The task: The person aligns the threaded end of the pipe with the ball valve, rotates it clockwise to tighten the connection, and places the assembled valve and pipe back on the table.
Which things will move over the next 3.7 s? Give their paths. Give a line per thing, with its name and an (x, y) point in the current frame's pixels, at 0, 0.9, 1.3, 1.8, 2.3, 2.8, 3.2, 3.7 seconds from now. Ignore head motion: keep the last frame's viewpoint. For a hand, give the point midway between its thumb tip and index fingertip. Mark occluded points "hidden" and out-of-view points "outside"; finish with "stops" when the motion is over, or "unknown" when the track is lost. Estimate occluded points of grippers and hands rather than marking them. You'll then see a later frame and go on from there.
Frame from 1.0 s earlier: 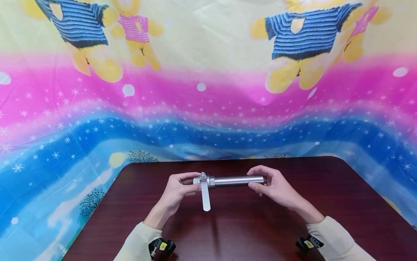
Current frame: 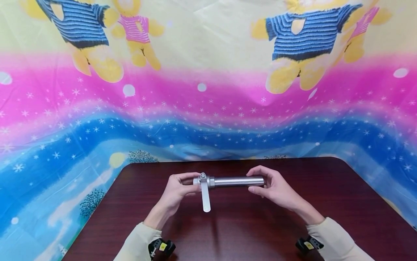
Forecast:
steel pipe with lever ball valve: (227, 182) (227, 182) (227, 182) (226, 182) (224, 189) (223, 193) stops
left hand: (203, 182) (204, 182) (204, 182) (203, 184) (204, 190) (205, 196) stops
right hand: (251, 183) (251, 184) (251, 183) (250, 183) (249, 190) (249, 193) stops

